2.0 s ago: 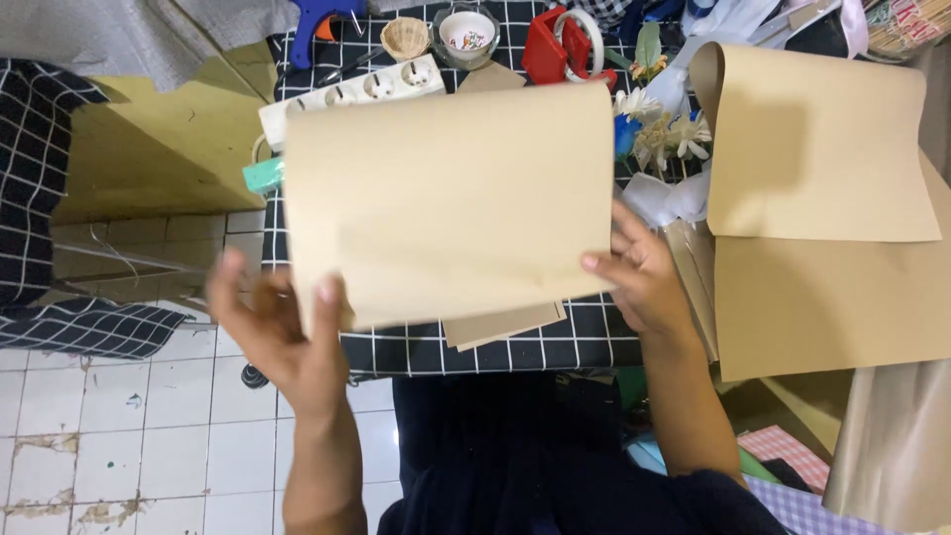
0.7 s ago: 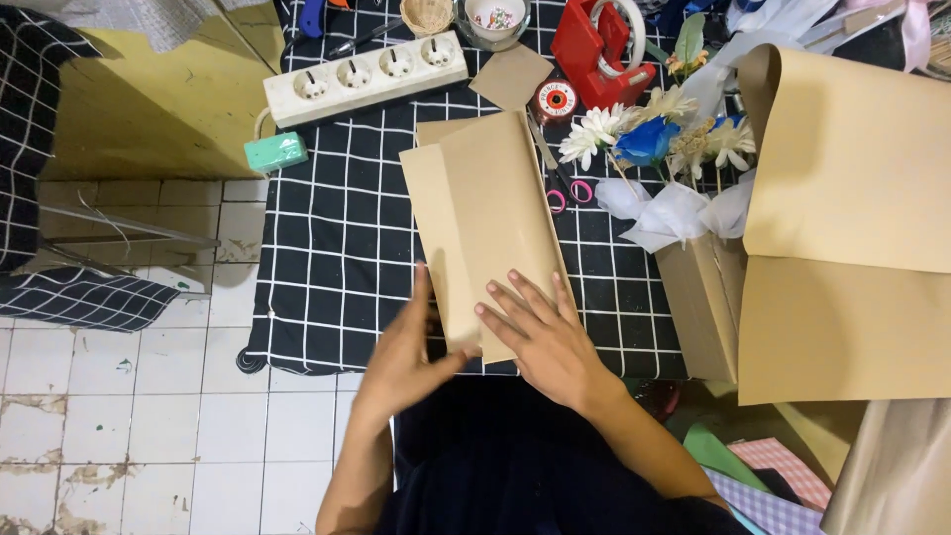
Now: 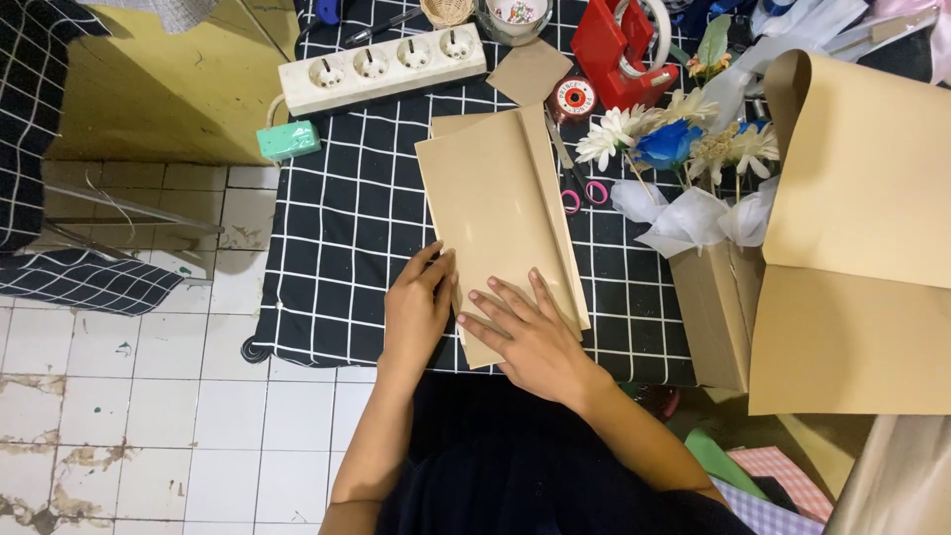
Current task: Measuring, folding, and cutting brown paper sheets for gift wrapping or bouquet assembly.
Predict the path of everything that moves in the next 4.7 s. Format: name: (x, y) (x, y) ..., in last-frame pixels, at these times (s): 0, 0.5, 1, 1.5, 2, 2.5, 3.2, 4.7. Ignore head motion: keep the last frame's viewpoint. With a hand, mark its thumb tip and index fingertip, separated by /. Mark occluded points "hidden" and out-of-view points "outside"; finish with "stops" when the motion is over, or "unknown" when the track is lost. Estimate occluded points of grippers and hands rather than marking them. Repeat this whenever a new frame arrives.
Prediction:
left hand: (453, 274)/(454, 253) (451, 276)/(451, 257) (449, 278)/(450, 258) (450, 280)/(450, 262) (458, 329)/(453, 262) (481, 350)/(459, 261) (490, 350)/(459, 252) (451, 272)/(432, 235)
right hand: (494, 356)/(463, 321) (501, 275)/(510, 223) (499, 274)/(508, 225) (497, 278)/(508, 230) (495, 279)/(505, 230) (491, 280)/(508, 223) (497, 276)/(513, 220) (526, 262)/(556, 194)

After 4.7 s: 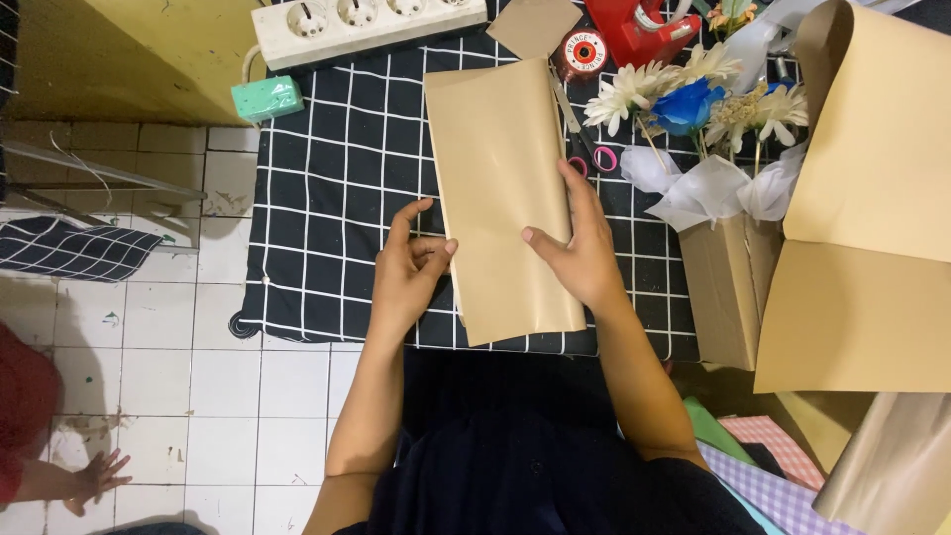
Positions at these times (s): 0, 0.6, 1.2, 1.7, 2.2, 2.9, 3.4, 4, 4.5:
small brown paper sheet: (504, 202) (495, 206) (498, 207) (494, 208) (490, 208) stops
left hand: (449, 246)/(428, 205) (447, 243)/(434, 207) (451, 238)/(434, 207) (446, 245)/(427, 209) (445, 237)/(444, 218) (528, 152)/(511, 101) (529, 116)/(510, 74) (544, 104)/(508, 71) (530, 107)/(511, 71)
right hand: (528, 235)/(562, 161) (509, 229)/(517, 178) (511, 230)/(520, 180) (508, 233)/(516, 181) (506, 237)/(513, 188) (503, 234)/(512, 191) (507, 237)/(517, 198) (516, 287)/(539, 227) (543, 352)/(572, 290)

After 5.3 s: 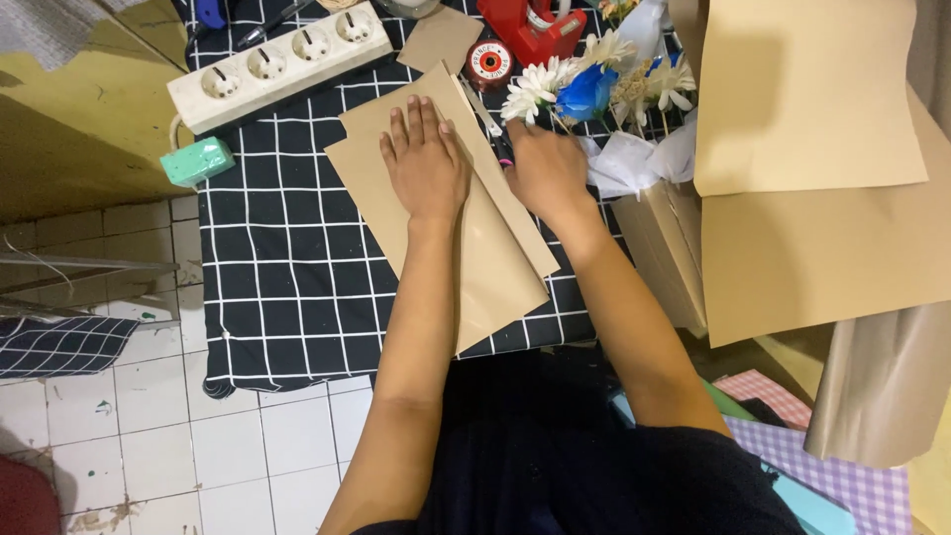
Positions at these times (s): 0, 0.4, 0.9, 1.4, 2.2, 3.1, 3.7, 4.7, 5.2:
pink-handled scissors: (495, 131) (540, 146) (604, 361) (589, 346) (566, 317) (563, 313) (559, 311) (553, 300) (551, 301)
right hand: (519, 166)/(515, 133) (545, 185)/(561, 124) (599, 405)/(613, 367) (582, 382)/(595, 350) (567, 355)/(576, 326) (571, 351)/(573, 323) (562, 349)/(567, 317) (558, 335)/(562, 304) (556, 338)/(559, 306)

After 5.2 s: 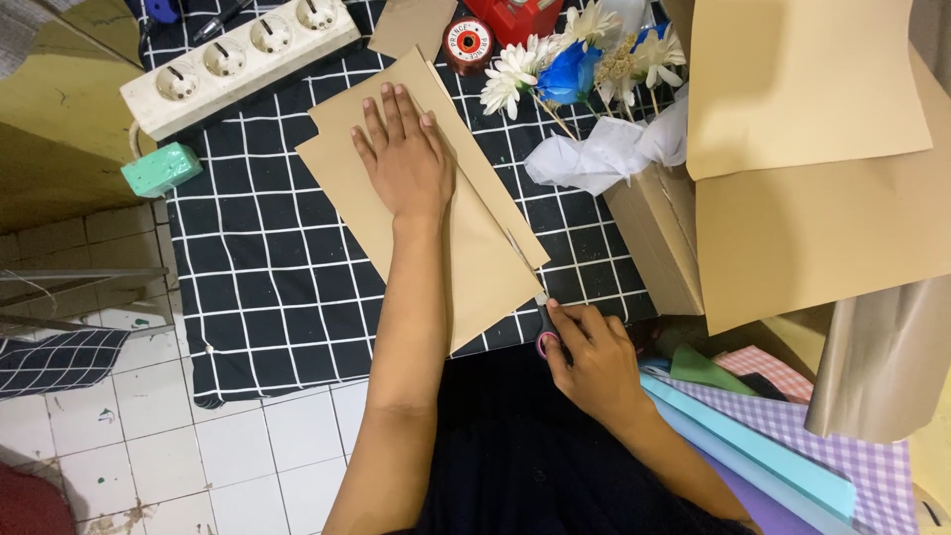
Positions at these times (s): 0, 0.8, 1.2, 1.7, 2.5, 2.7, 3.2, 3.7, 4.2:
pink-handled scissors: (541, 297) (536, 281) (533, 276) (526, 266) (522, 256) (523, 256) (520, 251) (511, 238) (508, 234)
right hand: (548, 334)/(549, 301) (541, 321)/(541, 290) (537, 314)/(540, 289) (533, 306)/(534, 280) (529, 295)/(527, 265) (530, 295)/(527, 268) (527, 293)/(524, 258) (527, 289)/(518, 247) (530, 289)/(514, 244)

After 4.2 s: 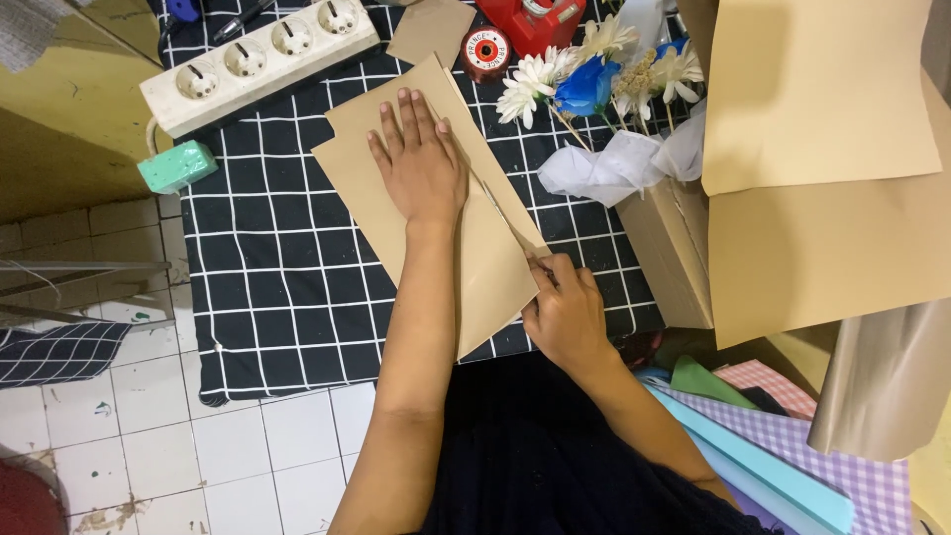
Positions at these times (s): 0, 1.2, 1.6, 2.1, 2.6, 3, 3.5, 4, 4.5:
pink-handled scissors: (520, 242) (497, 207) (484, 186) (471, 164) (459, 145) (456, 138) (461, 114) (576, 235) (582, 246)
left hand: (441, 124)/(414, 92) (426, 116)/(403, 89) (425, 116)/(402, 89) (422, 117)/(402, 92) (423, 116)/(406, 92) (419, 115)/(405, 94) (421, 114)/(407, 93) (352, 102)/(383, 84) (321, 110)/(371, 84)
right hand: (541, 298)/(527, 253) (510, 262)/(502, 209) (497, 219)/(491, 191) (489, 189)/(476, 166) (480, 167)/(468, 150) (476, 171)/(463, 139) (474, 147)/(474, 112) (581, 271)/(586, 252) (513, 284)/(516, 243)

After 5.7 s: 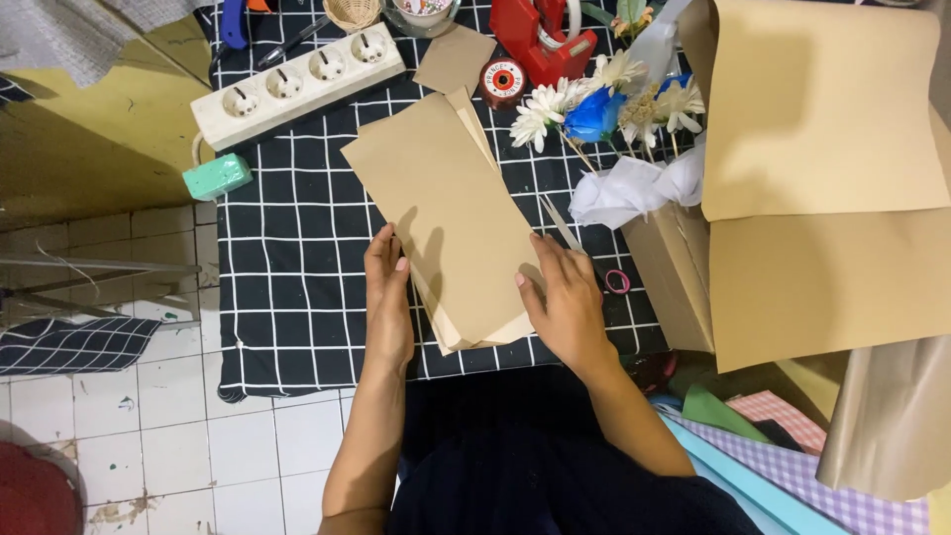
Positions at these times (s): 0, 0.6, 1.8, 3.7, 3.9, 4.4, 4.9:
small brown paper sheet: (446, 218) (455, 215) (419, 117) stops
large brown paper sheet: (828, 199) (828, 199) (720, 250) (616, 232) (601, 231) (565, 224) (590, 225)
left hand: (404, 259)/(387, 227) (404, 259)/(397, 229) (463, 305)/(470, 245) (313, 178)/(300, 154) (326, 172)/(312, 156) (316, 172)/(300, 156) (315, 169)/(301, 153)
right hand: (520, 276)/(531, 237) (622, 257)/(628, 238) (510, 337)/(503, 331) (928, 245)/(916, 227) (867, 217)/(859, 202) (820, 284)/(868, 260) (906, 315)/(925, 293)

